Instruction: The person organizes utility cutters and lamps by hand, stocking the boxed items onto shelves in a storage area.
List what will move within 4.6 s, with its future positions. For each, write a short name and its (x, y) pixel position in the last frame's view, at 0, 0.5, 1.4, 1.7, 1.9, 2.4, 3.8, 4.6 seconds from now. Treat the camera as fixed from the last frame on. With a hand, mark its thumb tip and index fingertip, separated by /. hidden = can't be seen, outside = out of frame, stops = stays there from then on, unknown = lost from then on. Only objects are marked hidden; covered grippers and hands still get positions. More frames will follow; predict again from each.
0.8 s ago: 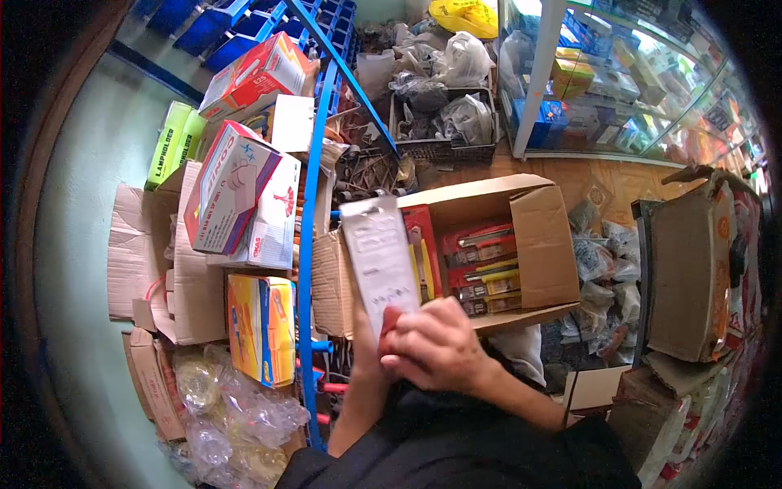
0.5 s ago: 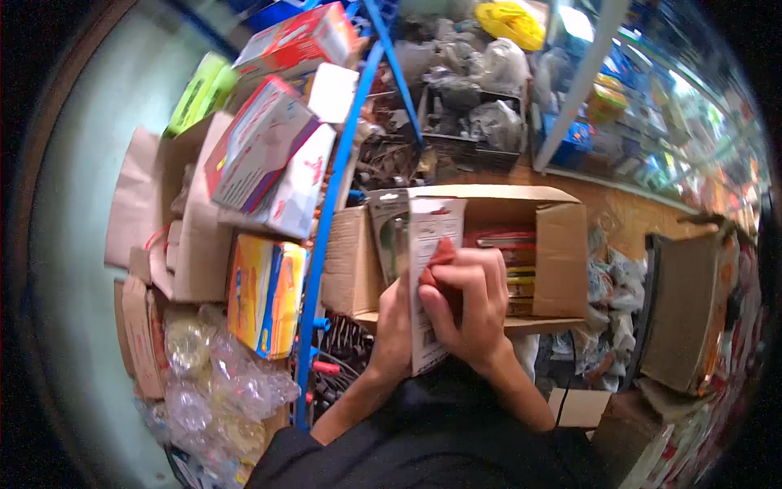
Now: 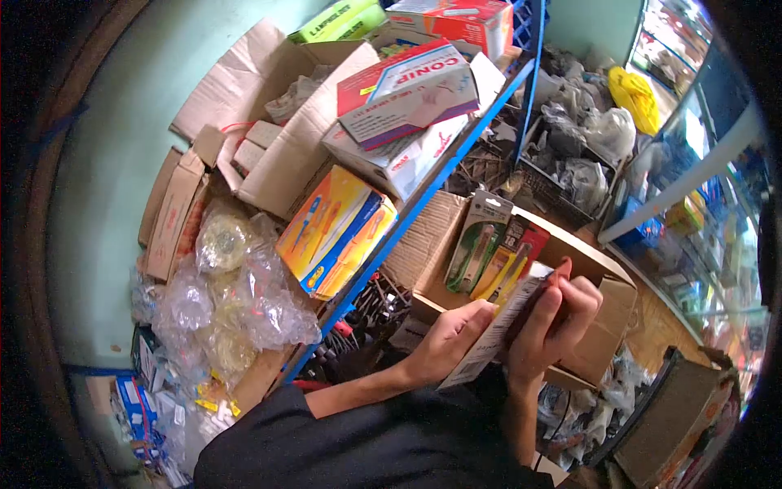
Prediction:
yellow cutter pack with red front and white back: (495, 330) (417, 232) (484, 261) stops
red cloth: (557, 274) (527, 345) (562, 358) (583, 367) (571, 380) (582, 375) (490, 364) (511, 346)
yellow cutter pack with white CUTTER barcode card: hidden hidden hidden hidden (552, 317) (553, 305) (441, 272) (436, 270)
left hand: (487, 310)/(505, 326) (401, 233)/(400, 224) (516, 291)/(515, 275) (549, 306)/(550, 288) (540, 326)/(538, 304) (532, 307)/(528, 281) (419, 248)/(462, 256) (424, 253)/(456, 253)
right hand: (553, 288)/(556, 286) (527, 321)/(532, 326) (588, 327)/(578, 329) (617, 345)/(604, 343) (606, 354)/(594, 354) (619, 361)/(609, 345) (453, 370)/(494, 342) (477, 359)/(480, 347)

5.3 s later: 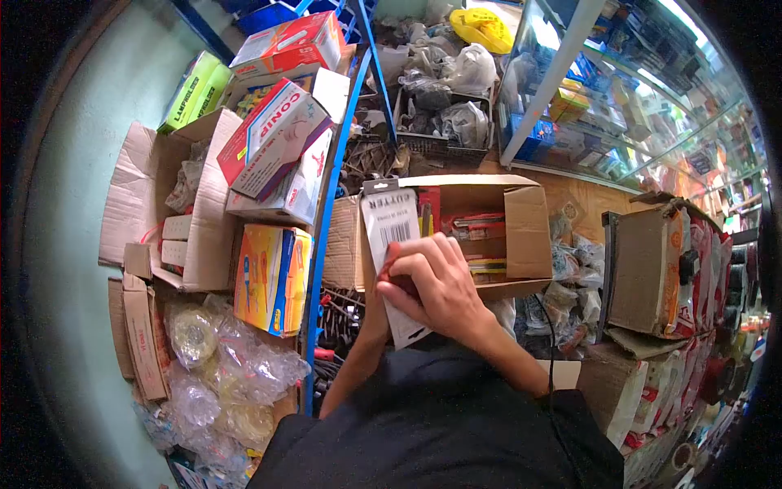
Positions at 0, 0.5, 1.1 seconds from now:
red cloth: (396, 274) (412, 217) (428, 254)
yellow cutter pack with white CUTTER barcode card: (397, 263) (420, 297) (402, 283)
left hand: (387, 250)/(402, 230) (412, 254)/(429, 236) (400, 256)/(425, 246)
right hand: (385, 284)/(400, 268) (407, 232)/(421, 223) (409, 270)/(424, 248)

